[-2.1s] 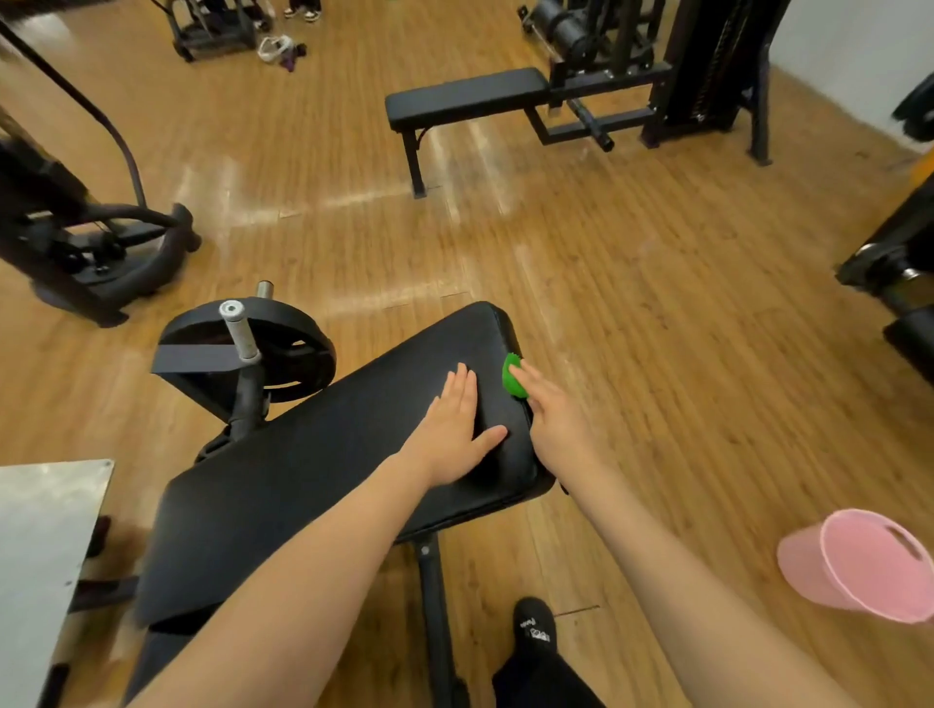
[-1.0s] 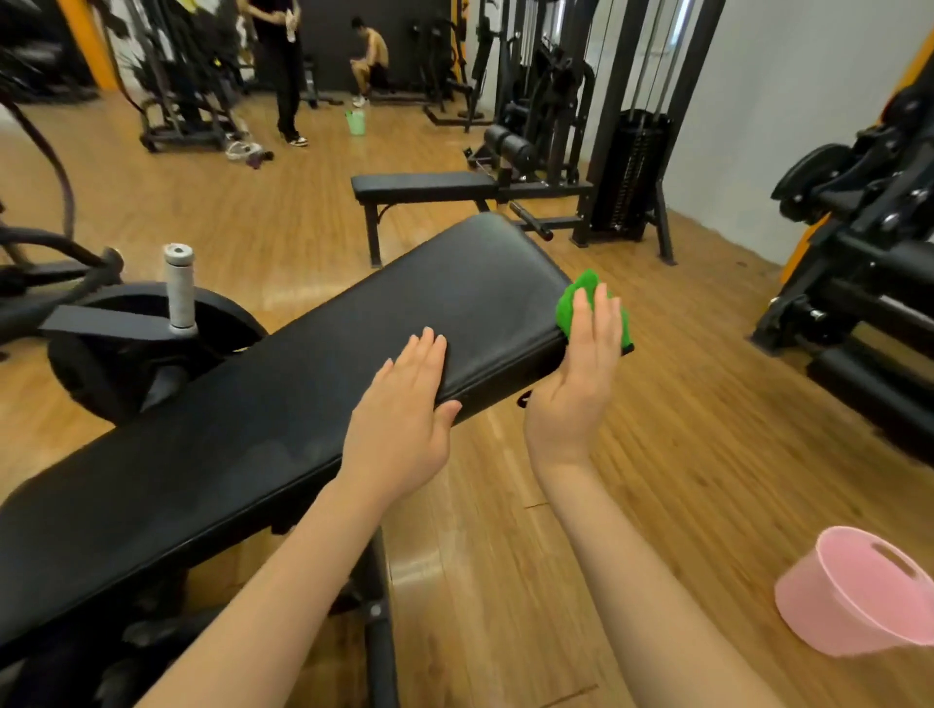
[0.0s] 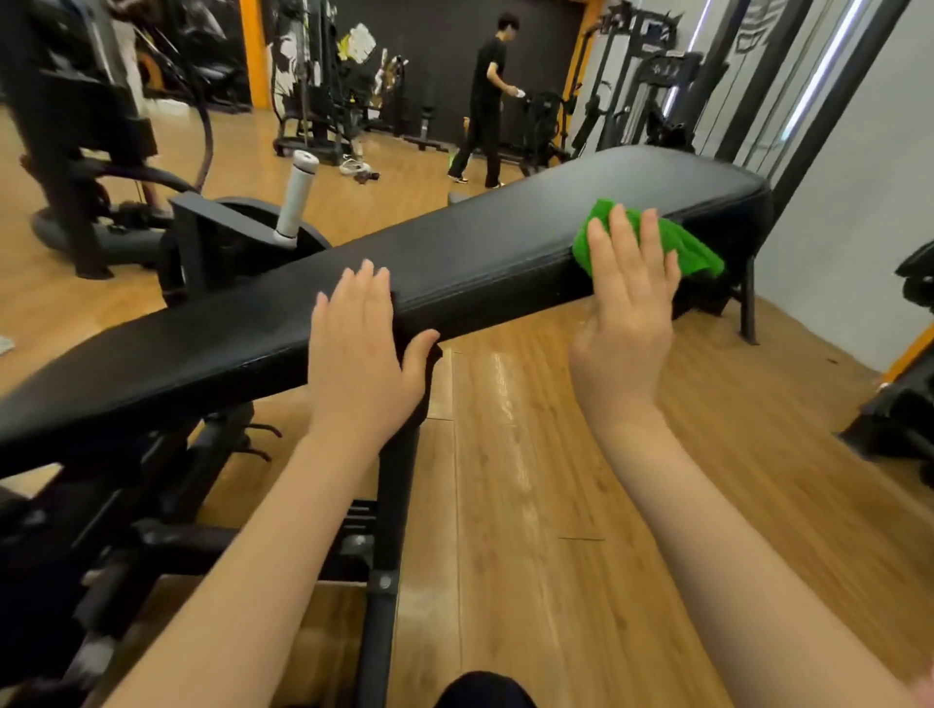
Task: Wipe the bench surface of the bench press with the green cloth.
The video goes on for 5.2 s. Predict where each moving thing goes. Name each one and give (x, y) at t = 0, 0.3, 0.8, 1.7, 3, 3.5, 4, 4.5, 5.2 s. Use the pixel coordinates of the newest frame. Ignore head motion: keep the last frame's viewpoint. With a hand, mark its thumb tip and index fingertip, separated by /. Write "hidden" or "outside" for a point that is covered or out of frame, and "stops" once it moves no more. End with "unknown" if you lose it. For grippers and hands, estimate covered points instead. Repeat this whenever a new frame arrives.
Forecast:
green cloth with black trim: (639, 244) (536, 281) (424, 315) (356, 336) (264, 343) (466, 289) (440, 298) (413, 304) (620, 272)
left hand: (427, 327)/(377, 263) (385, 367)/(320, 293) (345, 383)/(286, 310) (258, 429)/(188, 360) (210, 447)/(114, 386) (275, 426)/(198, 354) (287, 422)/(216, 349) (303, 411)/(236, 341) (440, 325)/(375, 254)
right hand: (620, 287)/(608, 220) (537, 312)/(497, 263) (421, 350)/(374, 305) (347, 377)/(302, 339) (260, 408)/(220, 372) (454, 318)/(418, 277) (434, 333)/(388, 294) (407, 331)/(363, 313) (597, 286)/(584, 245)

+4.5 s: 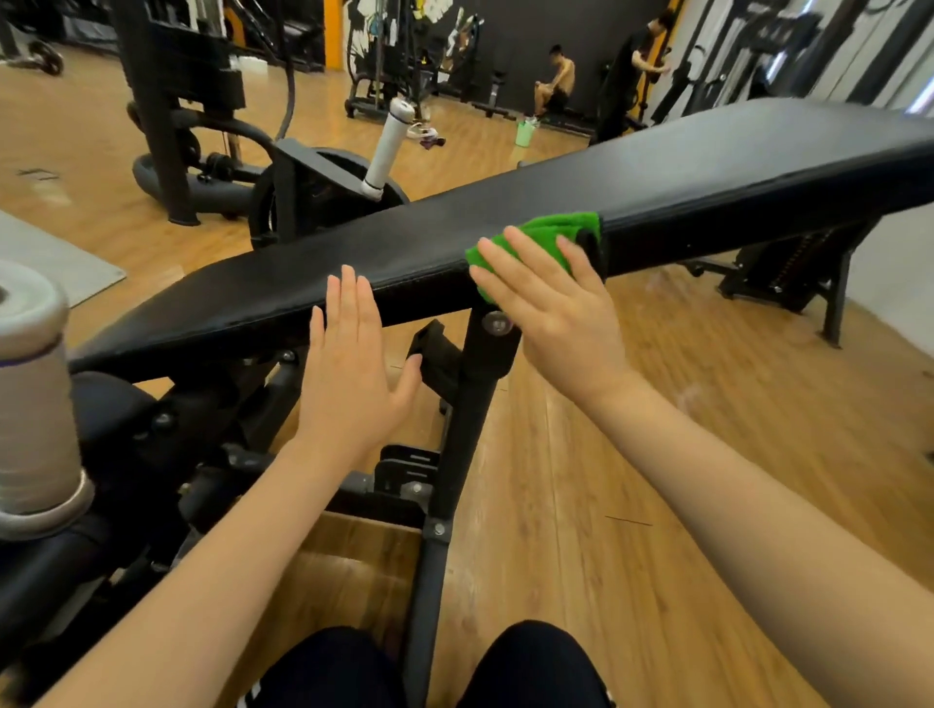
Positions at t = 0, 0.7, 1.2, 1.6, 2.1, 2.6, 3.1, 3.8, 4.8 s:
green cloth with black trim: (537, 248) (774, 230) (843, 211) outside (893, 124) (863, 124) (827, 164) (865, 221) (768, 102)
left hand: (413, 346)/(358, 272) (559, 274)/(505, 194) (694, 247)/(624, 175) (849, 139)/(780, 97) (815, 136)/(754, 117) (830, 128)/(757, 120) (853, 125)/(760, 117) (848, 130)/(762, 115) (777, 104)/(741, 142)
right hand: (529, 275)/(484, 254) (741, 245)/(736, 197) (813, 230)/(793, 177) outside (915, 144)/(885, 109) (884, 146)/(860, 113) (848, 181)/(822, 154) (897, 246)/(849, 204) (786, 113)/(756, 95)

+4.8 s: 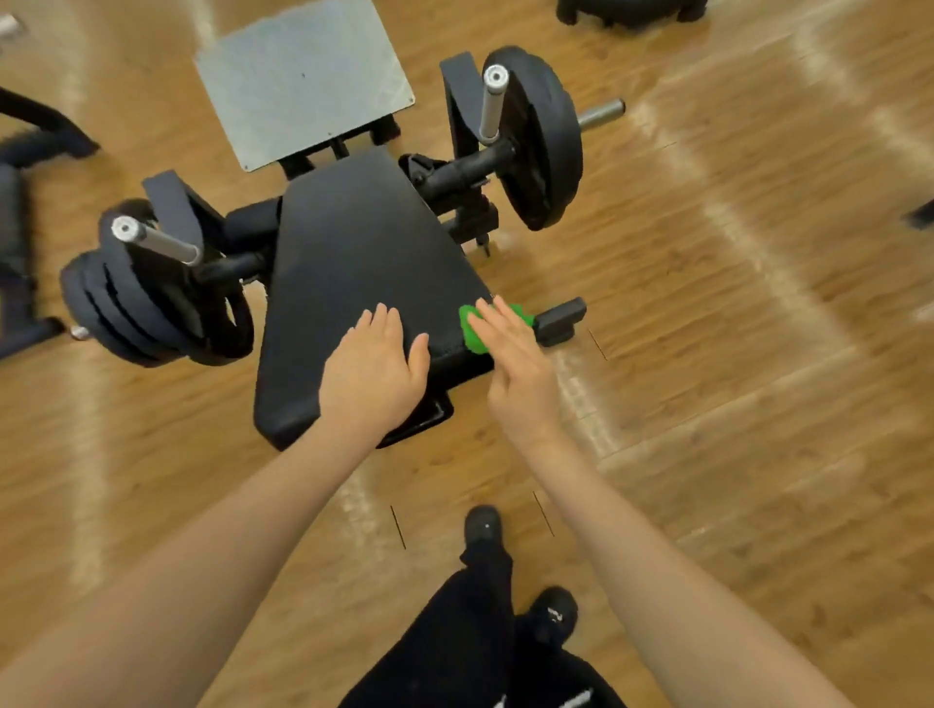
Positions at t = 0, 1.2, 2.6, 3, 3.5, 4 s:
green cloth with black trim: (489, 326) (495, 289) (466, 271) (457, 266) (441, 252) (433, 233)
left hand: (416, 332)/(388, 334) (526, 320)/(450, 311) (481, 322)/(468, 300) (482, 326)/(471, 291) (475, 308)/(463, 267) (459, 271)/(443, 228)
right hand: (500, 349)/(471, 311) (519, 294)/(482, 275) (466, 289)/(463, 265) (452, 283)/(459, 265) (442, 269)/(435, 248) (433, 246)/(425, 232)

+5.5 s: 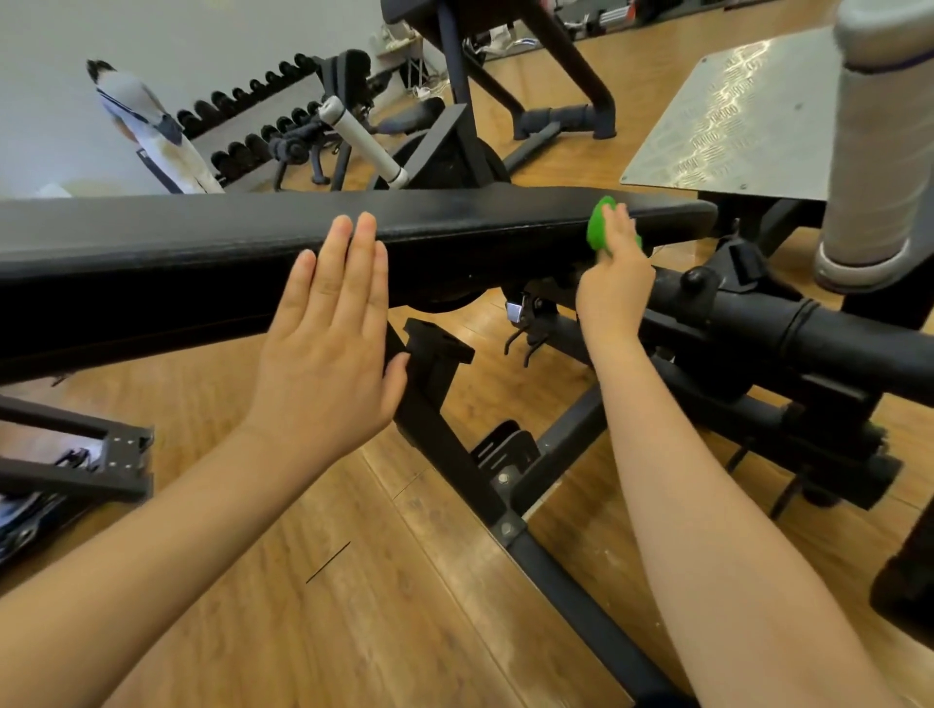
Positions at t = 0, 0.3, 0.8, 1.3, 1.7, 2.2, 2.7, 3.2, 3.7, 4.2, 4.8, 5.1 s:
green cloth with black trim: (606, 228) (515, 243) (369, 265) (45, 302) outside outside outside (27, 195) (117, 201) (290, 176) (43, 192) outside
left hand: (394, 338)/(361, 224) (404, 337)/(371, 224) (214, 386)/(90, 259) outside outside outside outside outside outside outside outside outside
right hand: (609, 261)/(614, 203) (510, 278)/(505, 207) (361, 299)/(353, 218) (36, 366)/(31, 237) outside outside outside (17, 215)/(18, 193) (102, 226)/(97, 205) (273, 190)/(285, 193) (28, 213)/(40, 187) outside

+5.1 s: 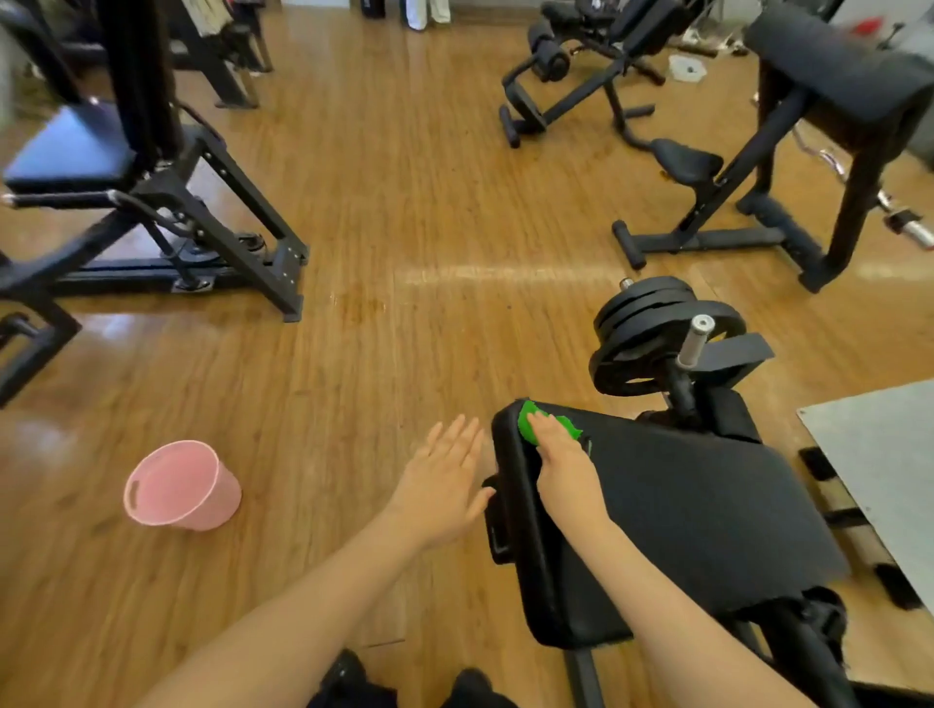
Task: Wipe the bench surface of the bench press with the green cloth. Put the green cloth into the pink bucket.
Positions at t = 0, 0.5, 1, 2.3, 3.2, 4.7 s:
green cloth with black trim: (543, 425) (166, 429) (5, 416) outside (93, 470) (87, 474)
left hand: (498, 479)/(486, 419) (158, 451)/(126, 415) (25, 433)/outside outside (74, 481)/(73, 472) (57, 510)/(55, 505)
right hand: (547, 454)/(529, 409) (204, 423)/(173, 417) (33, 394)/outside outside (95, 466)/(90, 469) (82, 434)/(79, 437)

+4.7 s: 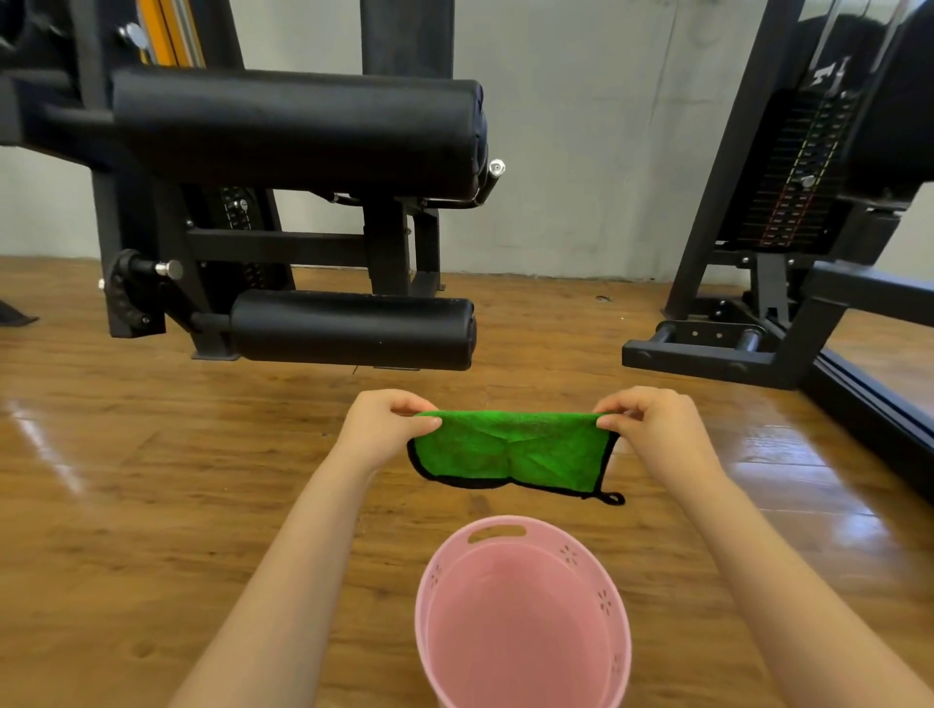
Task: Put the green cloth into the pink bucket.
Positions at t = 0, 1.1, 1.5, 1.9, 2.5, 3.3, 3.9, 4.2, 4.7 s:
green cloth with black trim: (511, 450) (516, 428) (511, 436) (506, 466) (512, 476) (529, 419) (518, 462) (530, 457) (541, 464)
left hand: (437, 420)/(442, 414) (426, 389)/(432, 393) (420, 409)/(438, 417) (446, 406)/(465, 411) (477, 409)/(496, 400) (439, 373)/(437, 385) (519, 396)/(527, 397) (536, 402)/(534, 378) (543, 405)/(532, 382)
right hand: (598, 420)/(590, 417) (611, 394)/(602, 394) (602, 397)/(594, 398) (573, 406)/(563, 405) (565, 410)/(550, 400) (654, 369)/(638, 377) (537, 407)/(538, 396) (559, 405)/(546, 382) (557, 394)/(556, 368)

